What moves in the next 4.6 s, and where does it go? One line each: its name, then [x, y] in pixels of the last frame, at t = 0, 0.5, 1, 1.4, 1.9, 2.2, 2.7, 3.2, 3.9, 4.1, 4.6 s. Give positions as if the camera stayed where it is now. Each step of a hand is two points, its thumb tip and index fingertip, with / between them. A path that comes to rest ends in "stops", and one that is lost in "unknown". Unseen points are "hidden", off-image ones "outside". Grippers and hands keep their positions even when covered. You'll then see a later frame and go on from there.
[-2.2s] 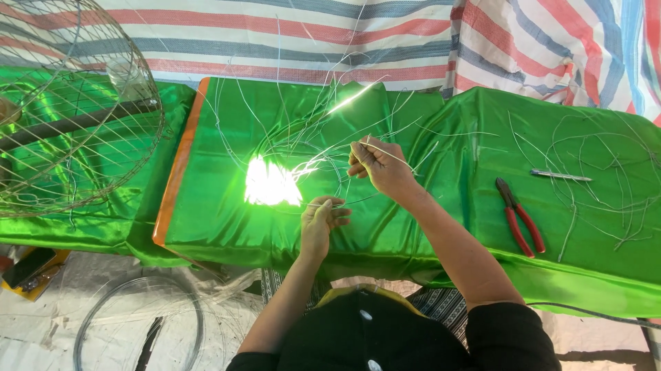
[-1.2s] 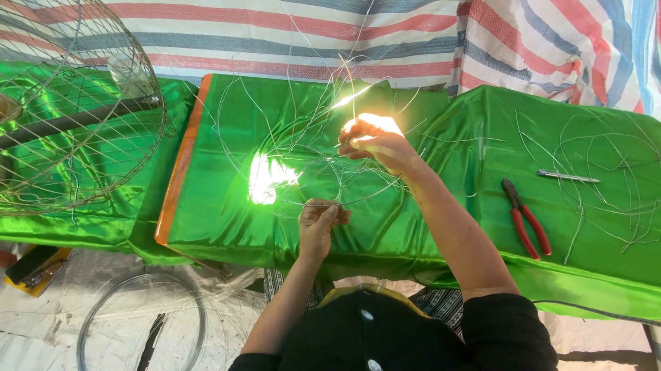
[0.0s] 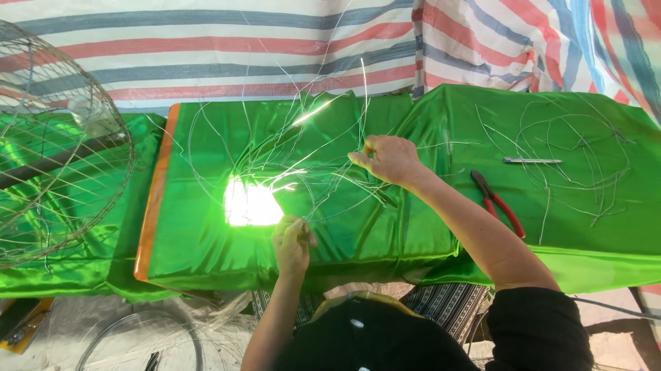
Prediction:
woven wire ring with long loose strands: [289, 183] [290, 181] [282, 177] [277, 178] [275, 179] [277, 181] [282, 183] [286, 182] stops
left hand: [299, 222]/[301, 226] [293, 225]/[296, 231] [286, 219]/[285, 225] [283, 220]/[282, 225] [280, 219]/[279, 228] [290, 217]/[289, 223] [299, 217]/[300, 223] [303, 220]/[303, 228] [305, 220]/[305, 227] [304, 219]/[306, 227] [302, 233]/[304, 223]
right hand: [350, 155]/[366, 158] [366, 163]/[365, 165] [376, 171]/[370, 181] [376, 239]/[365, 236] [369, 242]/[354, 207] [362, 231]/[363, 202] [330, 239]/[321, 217] [325, 226]/[326, 223] [325, 235]/[323, 230] [319, 232]/[317, 228] [323, 217]/[318, 222]

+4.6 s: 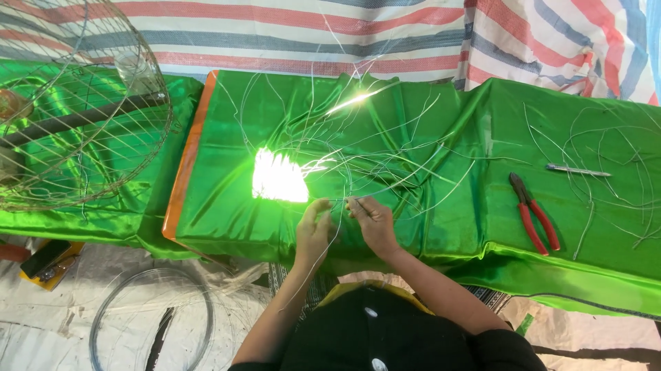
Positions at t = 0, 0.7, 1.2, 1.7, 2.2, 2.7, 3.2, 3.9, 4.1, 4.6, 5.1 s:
woven wire ring with long loose strands: [320, 162] [321, 162] [320, 163] [321, 164] [325, 168] stops
left hand: [327, 213]/[330, 204] [340, 207]/[341, 201] [344, 209]/[342, 206] [344, 206]/[340, 209] [352, 206]/[348, 206] [355, 203]/[351, 207] [352, 202]/[352, 208] [355, 206]/[353, 210] [354, 207]/[351, 211] [353, 216]/[351, 220] [345, 207]/[345, 215]
right hand: [351, 201]/[346, 205] [349, 214]/[347, 201] [355, 219]/[349, 214] [358, 220]/[351, 216] [355, 230]/[354, 214] [363, 247]/[356, 220] [349, 252]/[356, 218] [351, 248]/[330, 239] [383, 209]/[371, 200] [452, 144]/[455, 138] [456, 172]/[450, 167]

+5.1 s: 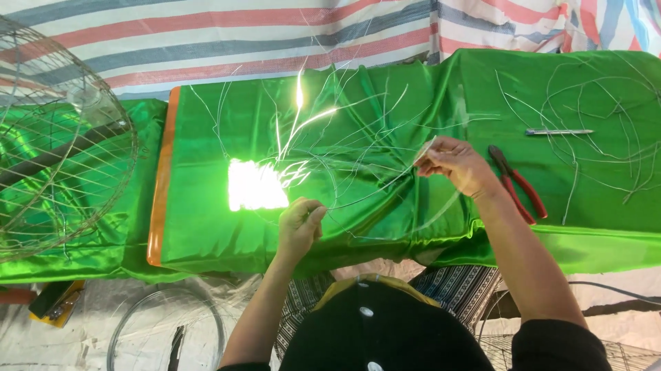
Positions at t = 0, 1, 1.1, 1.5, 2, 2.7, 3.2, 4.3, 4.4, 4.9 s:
left hand: [322, 208]/[323, 215] [321, 204]/[325, 203] [326, 205]/[328, 203] [333, 209]/[328, 206] [344, 203]/[336, 208] [349, 206]/[339, 211] [346, 207]/[341, 214] [337, 208]/[342, 206] [335, 208]/[342, 206] [324, 209]/[329, 196]
right hand: [429, 154]/[423, 150] [338, 238]/[330, 203] [336, 235]/[330, 207] [339, 238]/[330, 231] [340, 242]/[338, 227] [340, 249]/[347, 242] [346, 249]/[340, 222] [331, 249]/[337, 236] [330, 253]/[336, 237] [336, 254]/[329, 238]

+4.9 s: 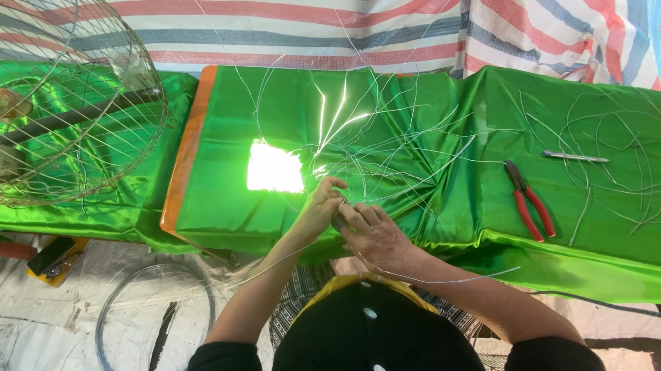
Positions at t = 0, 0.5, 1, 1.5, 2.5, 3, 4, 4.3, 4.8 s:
left hand: [339, 200]/[346, 188] [336, 202]/[344, 186] [341, 196]/[353, 189] [356, 210]/[357, 200] [360, 201]/[358, 210] [359, 200]/[356, 212] [345, 200]/[349, 213] [343, 205]/[344, 220] [350, 211]/[352, 206]
right hand: [346, 245]/[342, 227] [347, 253]/[340, 215] [353, 235]/[337, 203] [341, 210]/[340, 207] [323, 154]/[330, 165] [331, 149]/[338, 157] [365, 137]/[367, 143] [380, 120]/[384, 129] [375, 175]/[378, 169]

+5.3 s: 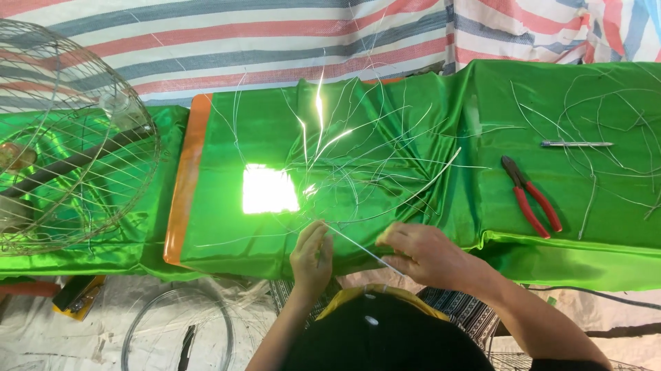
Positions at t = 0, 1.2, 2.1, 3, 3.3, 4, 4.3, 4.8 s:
woven wire ring with long loose strands: [318, 185] [316, 193] [327, 174] [294, 172] [291, 172] [298, 162] [290, 152] [292, 152]
left hand: [330, 236]/[330, 228] [274, 205]/[269, 198] [304, 188]/[297, 180] [277, 192]/[262, 186] [272, 195]/[259, 191] [228, 188]/[228, 181] [238, 171]/[223, 156] [239, 164]/[216, 150]
right hand: [382, 261]/[385, 250] [345, 225]/[332, 224] [346, 206]/[350, 210] [311, 210]/[314, 210] [306, 217]/[307, 214] [334, 161]/[330, 172] [329, 153]/[326, 163] [321, 155]/[318, 165]

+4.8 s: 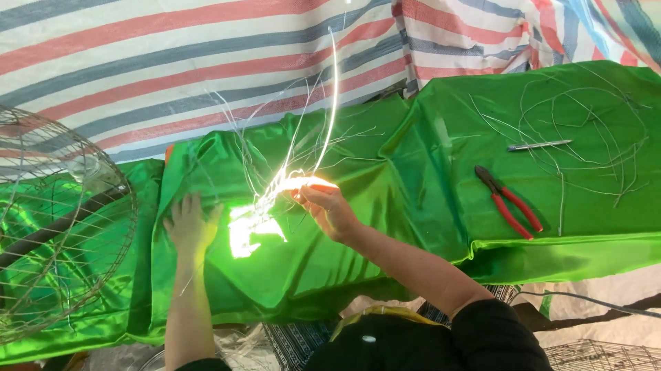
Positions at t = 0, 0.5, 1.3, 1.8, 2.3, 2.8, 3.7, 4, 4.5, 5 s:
woven wire ring with long loose strands: [274, 191] [266, 199] [264, 183] [292, 219] [302, 221] [304, 217] [295, 228] [300, 227] [296, 227] [287, 230]
left hand: [221, 207]/[197, 195] [208, 229]/[195, 215] [251, 250]/[234, 217] [263, 247]/[247, 240] [299, 210]/[290, 223] [307, 202]/[302, 222] [242, 220]/[247, 232] [262, 209]/[266, 220] [244, 202]/[250, 214] [218, 224]/[229, 234]
right hand: [303, 190]/[301, 200] [300, 186]/[301, 195] [319, 166]/[310, 176] [338, 237]/[336, 247] [331, 255]/[329, 257] [325, 250]/[328, 259] [323, 237]/[330, 256] [322, 249]/[326, 256] [325, 247]/[329, 259] [320, 233]/[332, 254]

